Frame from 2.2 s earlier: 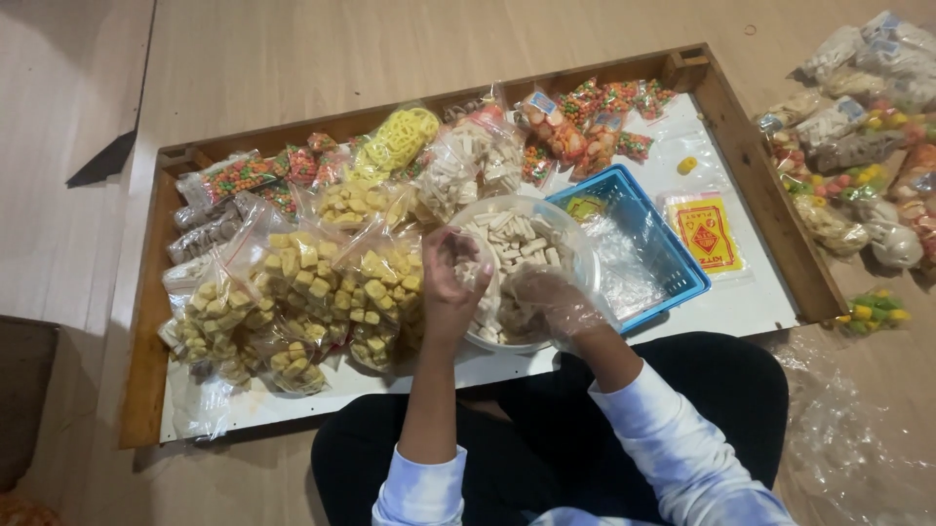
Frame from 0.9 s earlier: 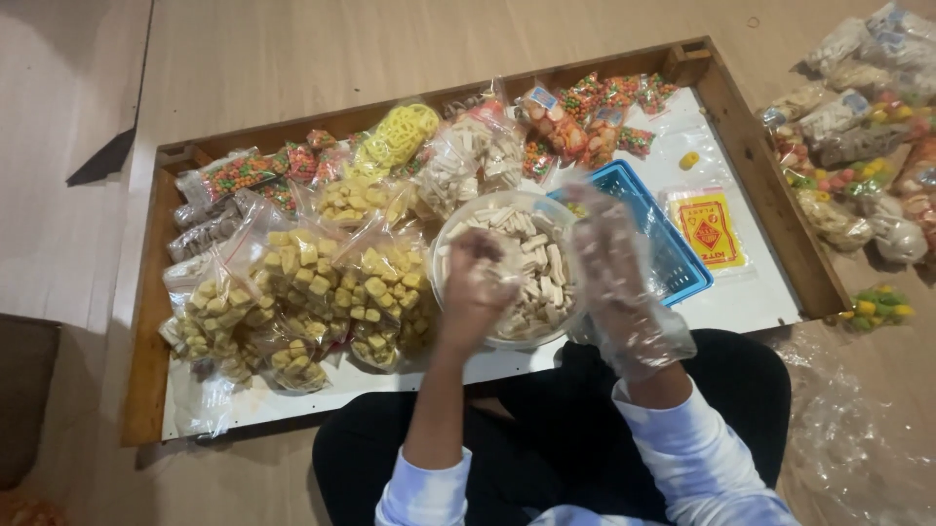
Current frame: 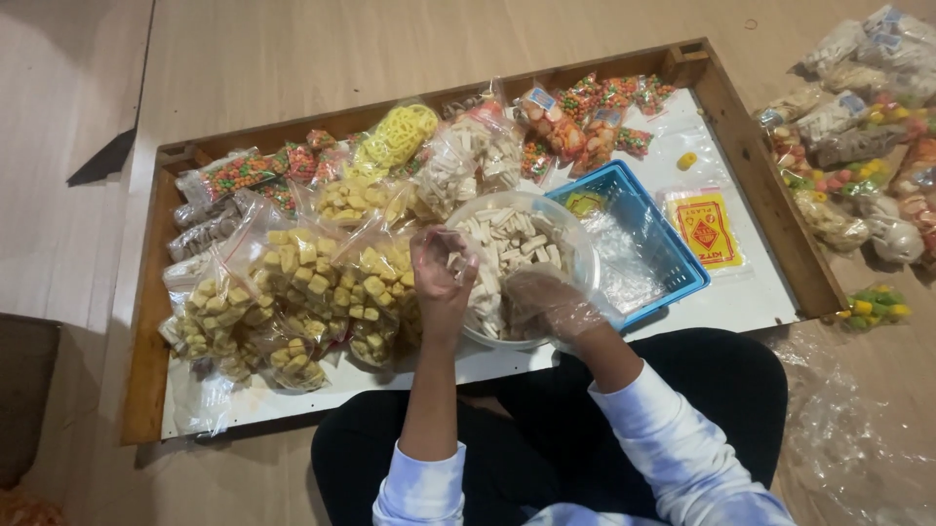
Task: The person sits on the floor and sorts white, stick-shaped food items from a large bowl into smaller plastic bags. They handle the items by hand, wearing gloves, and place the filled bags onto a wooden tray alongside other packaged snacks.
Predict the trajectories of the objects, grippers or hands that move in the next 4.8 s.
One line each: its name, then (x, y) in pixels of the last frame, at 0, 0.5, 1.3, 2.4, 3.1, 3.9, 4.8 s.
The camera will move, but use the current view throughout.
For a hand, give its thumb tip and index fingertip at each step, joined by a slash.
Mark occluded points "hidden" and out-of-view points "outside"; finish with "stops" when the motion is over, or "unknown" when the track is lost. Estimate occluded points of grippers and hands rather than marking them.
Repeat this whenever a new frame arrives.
clear zip bag of white sticks: (471, 283) (474, 285) (508, 275) (480, 265) (480, 256) (493, 262) (470, 266)
handful of white stick snacks: hidden hidden hidden hidden (535, 281) (523, 248) hidden
left hand: (479, 256)/(442, 228) (482, 255)/(445, 227) (539, 279)/(500, 235) (506, 256)/(469, 208) (504, 256)/(467, 217) (522, 268)/(487, 222) (480, 252)/(447, 215)
right hand: (513, 327)/(502, 305) (511, 320)/(515, 303) (525, 247)/(531, 257) (506, 290)/(518, 241) (529, 265)/(518, 256) (504, 243)/(503, 225) (514, 323)/(517, 299)

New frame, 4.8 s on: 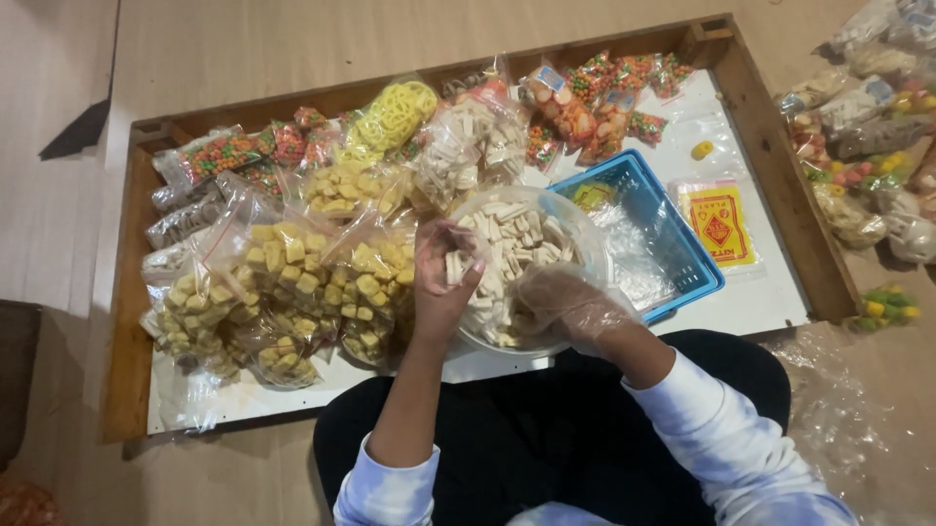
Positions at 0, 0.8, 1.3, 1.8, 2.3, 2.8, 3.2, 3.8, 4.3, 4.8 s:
clear zip bag of white sticks: (474, 278) (512, 282) (502, 281) (487, 280) (483, 278) (507, 289) (524, 291) (527, 291) (492, 282) (527, 270)
handful of white stick snacks: (532, 301) (542, 261) hidden hidden hidden hidden hidden hidden hidden hidden
left hand: (484, 263)/(449, 220) (544, 290)/(510, 242) (531, 296)/(493, 240) (506, 280)/(470, 232) (497, 271)/(459, 232) (536, 305)/(503, 247) (549, 317)/(520, 258) (551, 315)/(520, 255) (516, 318)/(479, 245) (554, 320)/(516, 251)
right hand: (518, 331)/(521, 305) (525, 264)/(519, 243) (561, 238)/(548, 216) (521, 277)/(519, 275) (529, 303)/(527, 291) (548, 277)/(542, 258) (555, 290)/(556, 280) (548, 263)/(554, 251) (536, 277)/(519, 266) (565, 267)/(558, 246)

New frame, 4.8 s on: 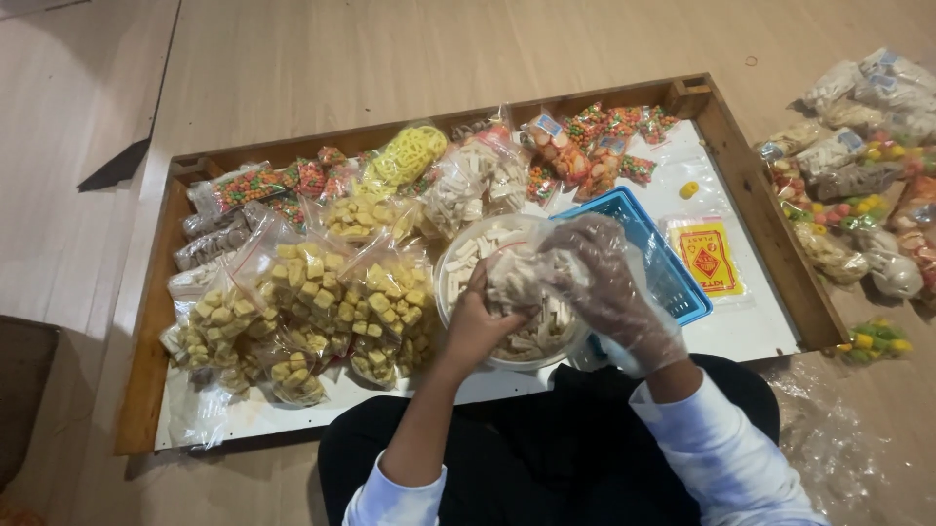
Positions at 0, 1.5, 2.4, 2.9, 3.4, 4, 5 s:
clear zip bag of white sticks: (518, 279) (527, 306) (511, 293) (513, 302) (524, 306) (547, 261) (428, 187)
left hand: (542, 326)/(509, 265) (535, 331)/(533, 273) (528, 313)/(501, 265) (516, 314)/(499, 267) (508, 286)/(502, 288) (495, 295)/(469, 260) (492, 290)/(492, 275)
right hand: (549, 273)/(544, 257) (554, 311)/(526, 277) (550, 256)/(553, 236) (527, 287)/(531, 264) (533, 284)/(539, 268) (578, 227)/(571, 218) (430, 163)/(428, 147)

